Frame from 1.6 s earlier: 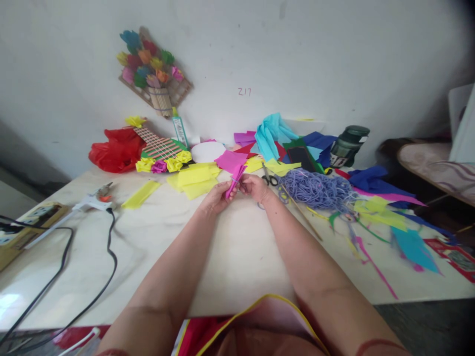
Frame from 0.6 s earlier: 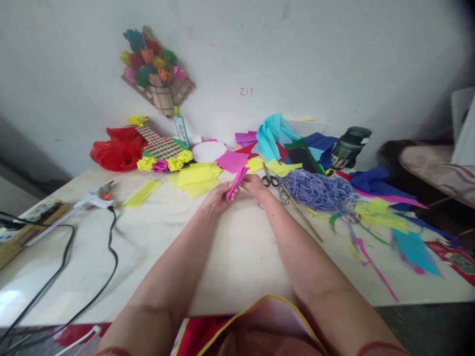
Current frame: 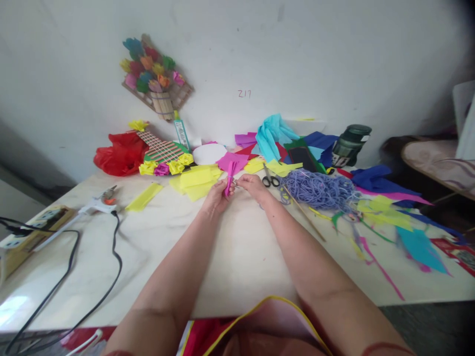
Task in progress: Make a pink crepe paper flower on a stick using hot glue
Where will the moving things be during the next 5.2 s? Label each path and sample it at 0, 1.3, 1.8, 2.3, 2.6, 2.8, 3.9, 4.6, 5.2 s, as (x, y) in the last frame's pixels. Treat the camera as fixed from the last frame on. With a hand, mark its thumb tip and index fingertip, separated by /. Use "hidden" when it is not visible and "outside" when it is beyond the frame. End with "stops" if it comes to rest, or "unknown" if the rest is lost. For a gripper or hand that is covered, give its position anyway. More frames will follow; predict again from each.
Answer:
pleated pink crepe paper strip: (230, 180) (231, 182) (229, 183) (228, 184) (234, 195) (241, 201) (231, 187) (235, 187) (235, 189)
left hand: (230, 180)/(232, 180) (230, 181)/(231, 182) (230, 179)/(229, 182) (231, 180)/(229, 186) (239, 190)/(235, 195) (243, 199)/(238, 203) (231, 181)/(232, 183) (235, 181)/(233, 186) (239, 191)/(237, 188)

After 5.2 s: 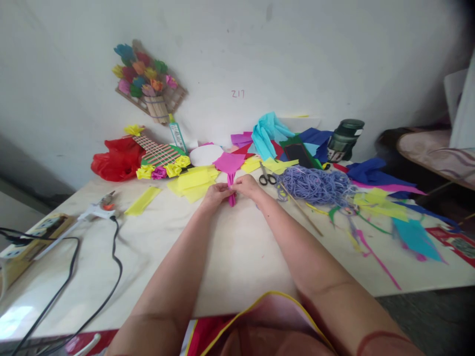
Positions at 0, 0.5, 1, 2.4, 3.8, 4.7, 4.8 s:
pleated pink crepe paper strip: (232, 189) (229, 189) (227, 186) (232, 187) (244, 190) (224, 186) (225, 186)
strand of lavender yarn: (235, 187) (235, 190) (235, 186) (238, 187) (248, 191) (231, 180) (231, 180)
left hand: (236, 191)/(234, 188) (233, 189)/(233, 188) (230, 186)/(230, 186) (233, 188)/(238, 184) (247, 192)/(253, 189) (230, 183)/(229, 183) (231, 184)/(229, 184)
right hand: (231, 188)/(234, 191) (233, 185)/(234, 190) (235, 181)/(238, 185) (239, 175)/(242, 179) (244, 172)/(249, 176) (235, 175)/(236, 178) (232, 176)/(233, 179)

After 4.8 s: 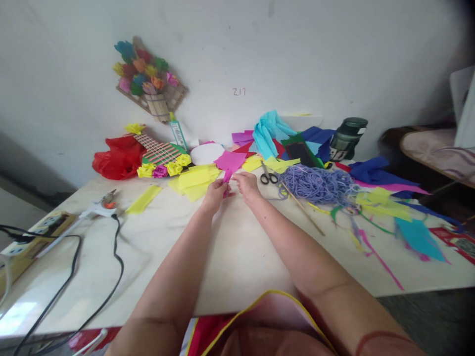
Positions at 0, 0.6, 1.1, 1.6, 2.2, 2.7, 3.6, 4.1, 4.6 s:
pleated pink crepe paper strip: (226, 185) (235, 186) (238, 187) (236, 189) (232, 188) (222, 187) (224, 187) stops
strand of lavender yarn: (232, 179) (232, 179) (232, 178) (233, 178) (241, 172) (269, 198) stops
left hand: (232, 182)/(230, 183) (236, 194)/(239, 193) (239, 188)/(239, 194) (236, 185)/(236, 194) (231, 183)/(233, 189) (221, 180)/(221, 179) (225, 180)/(221, 182) stops
right hand: (234, 175)/(235, 178) (230, 176)/(233, 180) (228, 172)/(229, 176) (239, 171)/(238, 174) (249, 168)/(246, 165) (227, 184)/(223, 185) (227, 183)/(224, 184) (229, 182)/(226, 183) (229, 180)/(229, 181)

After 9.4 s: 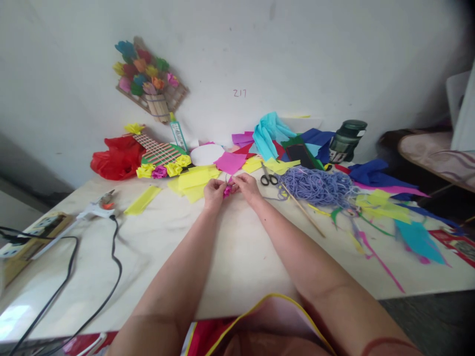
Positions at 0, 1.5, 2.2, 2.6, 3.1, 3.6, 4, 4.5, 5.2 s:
right hand: (232, 176)/(234, 180) (233, 184)/(226, 181) (233, 184)/(227, 181) (232, 184)/(226, 184) (230, 183)/(226, 187) (232, 183)/(229, 184) stops

